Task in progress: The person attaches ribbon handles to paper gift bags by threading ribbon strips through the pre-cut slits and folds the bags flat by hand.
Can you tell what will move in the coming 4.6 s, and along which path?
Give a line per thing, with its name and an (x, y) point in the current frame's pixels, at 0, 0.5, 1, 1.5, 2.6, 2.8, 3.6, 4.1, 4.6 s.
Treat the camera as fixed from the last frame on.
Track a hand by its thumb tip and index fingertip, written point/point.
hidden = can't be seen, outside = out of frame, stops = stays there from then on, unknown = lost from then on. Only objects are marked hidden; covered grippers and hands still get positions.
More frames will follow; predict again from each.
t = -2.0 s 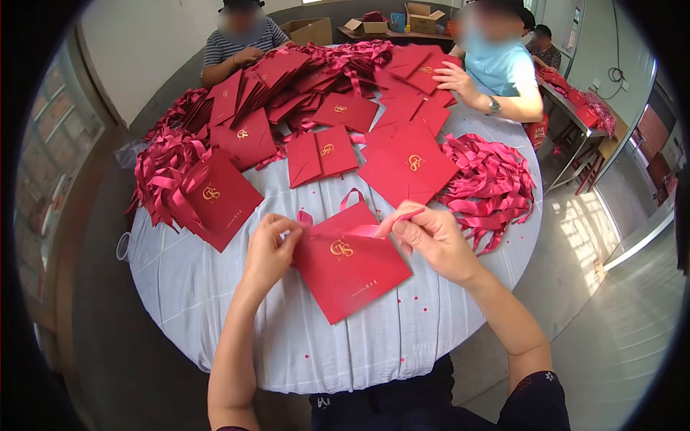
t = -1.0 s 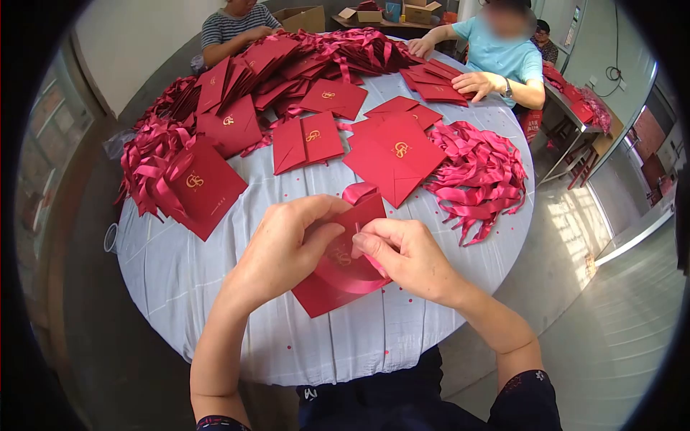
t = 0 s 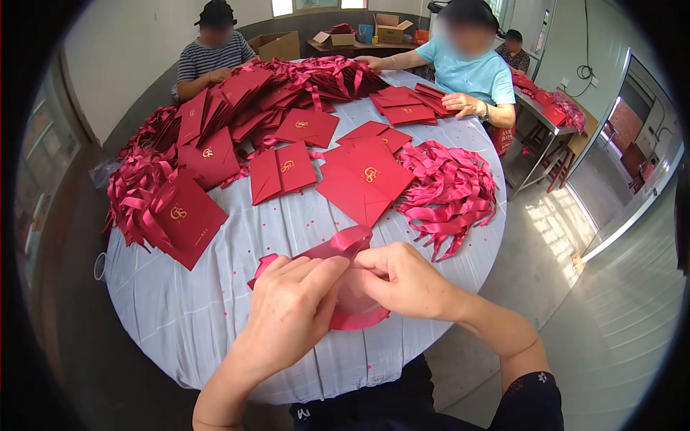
red paper gift bag with gold logo: (343, 289) (321, 293) (315, 314) (321, 319) (339, 298) (363, 325) (339, 336) (333, 344) (330, 341)
pink satin ribbon strip: (358, 320) (364, 266) (354, 276) (346, 275) (362, 229) (349, 218) (331, 247) (327, 280) (323, 266)
left hand: (331, 283)/(343, 266) (359, 314)/(357, 288) (370, 323)/(361, 305) (373, 330)/(362, 314) (342, 313)/(349, 295) (327, 295)/(327, 280) (326, 302)/(318, 295) (324, 311)/(319, 308) (320, 296)/(313, 297)
right hand: (355, 277)/(357, 284) (382, 289)/(372, 275) (380, 306)/(365, 297) (367, 310)/(365, 295) (363, 158)/(352, 182) (354, 136)/(339, 157) (326, 262)/(333, 265) (335, 279)/(346, 300) (320, 267)/(319, 272)

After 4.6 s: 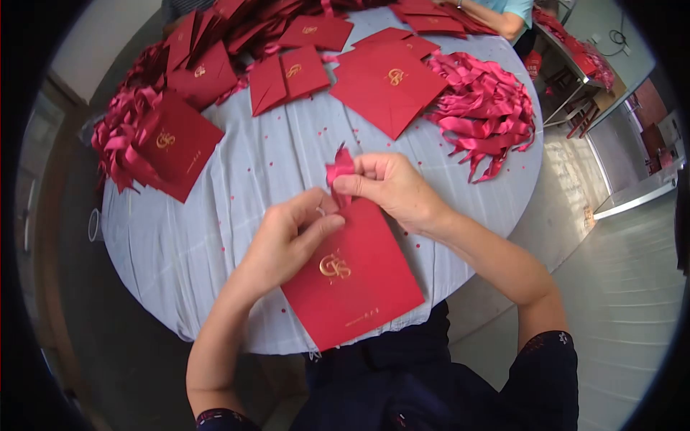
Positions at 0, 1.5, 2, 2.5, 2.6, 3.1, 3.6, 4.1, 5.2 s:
pink satin ribbon strip: (342, 181) (340, 231) (341, 228) (337, 229) (336, 228) (336, 224) (368, 175) (367, 175) (354, 160)
left hand: (337, 221)/(328, 221) (309, 197)/(318, 181) (326, 203)/(320, 170) (304, 150)/(298, 118) (302, 148)/(294, 113) (281, 149)/(268, 113) (394, 291)/(392, 225) unknown
right hand: (338, 182)/(336, 189) (358, 164)/(341, 173) (363, 160)/(339, 160) (362, 163)/(345, 160) (361, 157)/(342, 157) (359, 146)/(342, 160) (364, 145)/(367, 143) (361, 140)/(358, 139) (347, 181)/(349, 177)

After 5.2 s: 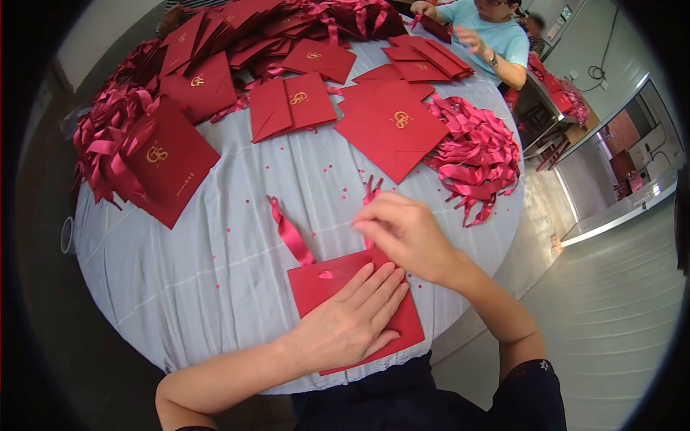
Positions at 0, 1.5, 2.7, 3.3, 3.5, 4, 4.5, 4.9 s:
red paper gift bag with gold logo: (356, 309) (355, 307) (366, 308) (360, 291) (347, 292) (185, 169) (173, 175) (173, 175)
pink satin ribbon strip: (370, 205) (292, 243) (353, 266) (344, 252) (351, 244) (168, 133) (143, 145) hidden
left hand: (397, 333)/(403, 286) (395, 332)/(397, 289) (396, 329)/(413, 275) (347, 263)/(333, 264) (327, 261)/(315, 254) (127, 169)/(124, 167) (134, 172)/(118, 146) (386, 176)/(393, 128)
right hand: (362, 226)/(362, 221) (286, 239)/(296, 230) (399, 291)/(401, 281) (403, 270)/(394, 254) (370, 222)/(345, 227) (177, 89)/(176, 108) (301, 155)/(296, 142) (461, 182)/(467, 167)

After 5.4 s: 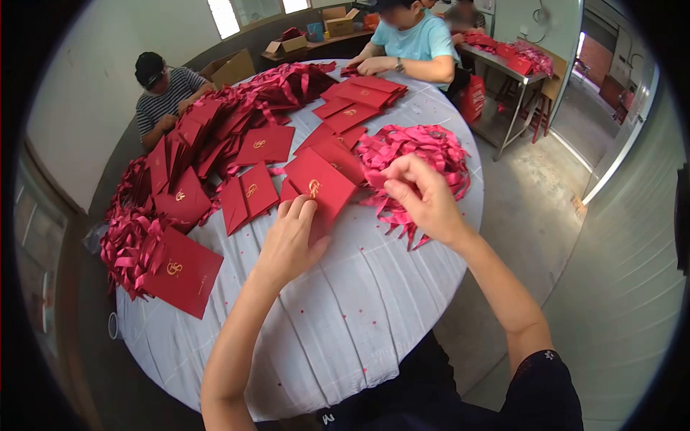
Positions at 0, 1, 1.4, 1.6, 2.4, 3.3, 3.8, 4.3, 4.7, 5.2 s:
red paper gift bag with gold logo: (318, 194) (276, 304) (288, 341) (295, 326) (244, 268) (236, 266) (264, 252) (275, 260) (275, 259) (264, 256)
pink satin ribbon strip: (379, 179) (292, 233) (265, 270) (291, 248) (264, 263) (273, 264) (266, 276) (273, 276) (272, 278) (274, 288)
left hand: (324, 240)/(313, 211) (243, 339)/(245, 326) (265, 338)/(262, 319) (253, 333)/(242, 322) (210, 286)/(204, 265) (196, 284)/(194, 266) (225, 284)/(222, 263) (241, 295)/(239, 274) stops
right hand: (388, 186)/(391, 181) (278, 251)/(278, 243) (259, 294)/(253, 288) (270, 258)/(256, 255) (260, 266)/(249, 261) (251, 268)/(250, 264) (248, 278)/(248, 272) (256, 277)/(257, 273) (255, 278)/(257, 274) (258, 287)/(262, 283)

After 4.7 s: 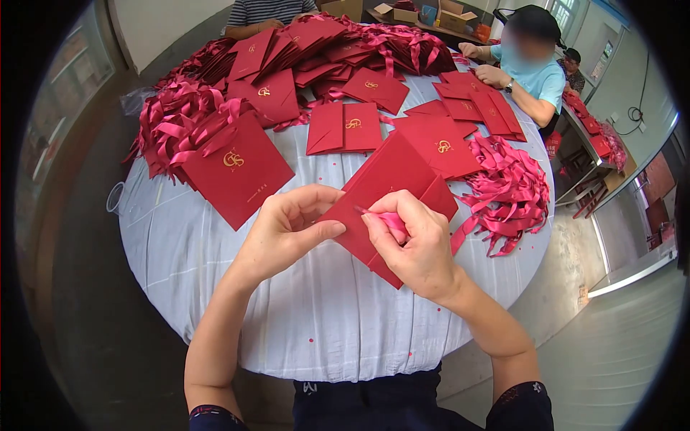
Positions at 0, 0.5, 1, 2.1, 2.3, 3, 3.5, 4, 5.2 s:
red paper gift bag with gold logo: (388, 205) (385, 196) (420, 199) (394, 254) (404, 253) (394, 257) (414, 240) (370, 249) (352, 249)
pink satin ribbon strip: (395, 224) (399, 236) (407, 239) (421, 302) (425, 304) (425, 303) (412, 260) (403, 251) (386, 217)
left hand: (343, 227)/(349, 201) (351, 231)/(356, 206) (362, 239)/(384, 210) (340, 247)/(353, 231) (352, 257)/(365, 243) (352, 252)/(361, 240) (361, 258)/(381, 232) (337, 228)/(336, 214) (343, 208)/(335, 196)
right hand: (370, 215)/(379, 212) (376, 227)/(388, 225) (384, 240)/(400, 221) (383, 229)/(382, 228) (376, 215)/(374, 218) (389, 233)/(386, 234) (344, 150)/(349, 153) (340, 151)/(358, 116) (428, 213)/(429, 200)

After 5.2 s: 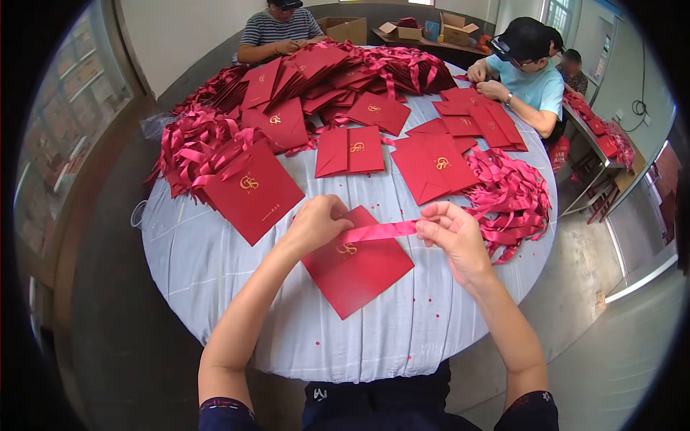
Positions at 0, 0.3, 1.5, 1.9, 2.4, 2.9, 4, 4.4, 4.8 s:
red paper gift bag with gold logo: (357, 262) (360, 261) (371, 272) (371, 275) (393, 272) (368, 283) (399, 287) (404, 287) (423, 284)
pink satin ribbon strip: (382, 231) (392, 231) (389, 286) (408, 291) (416, 301) (402, 287) (402, 280) (405, 277) (423, 265)
left hand: (347, 224)/(340, 214) (350, 212)/(349, 205) (367, 228)/(382, 221) (372, 240)/(388, 223) (388, 247)/(405, 230) (362, 245)/(381, 232) (386, 254)/(404, 238) (392, 255)/(399, 236) (397, 269)/(404, 260)
right hand: (419, 225)/(421, 214) (432, 205)/(421, 196) (396, 242)/(402, 245) (398, 244)/(405, 250) (407, 250)/(413, 255) (404, 249)/(406, 250) (415, 248)/(425, 237) (420, 248)/(423, 231) (410, 252)/(416, 254)

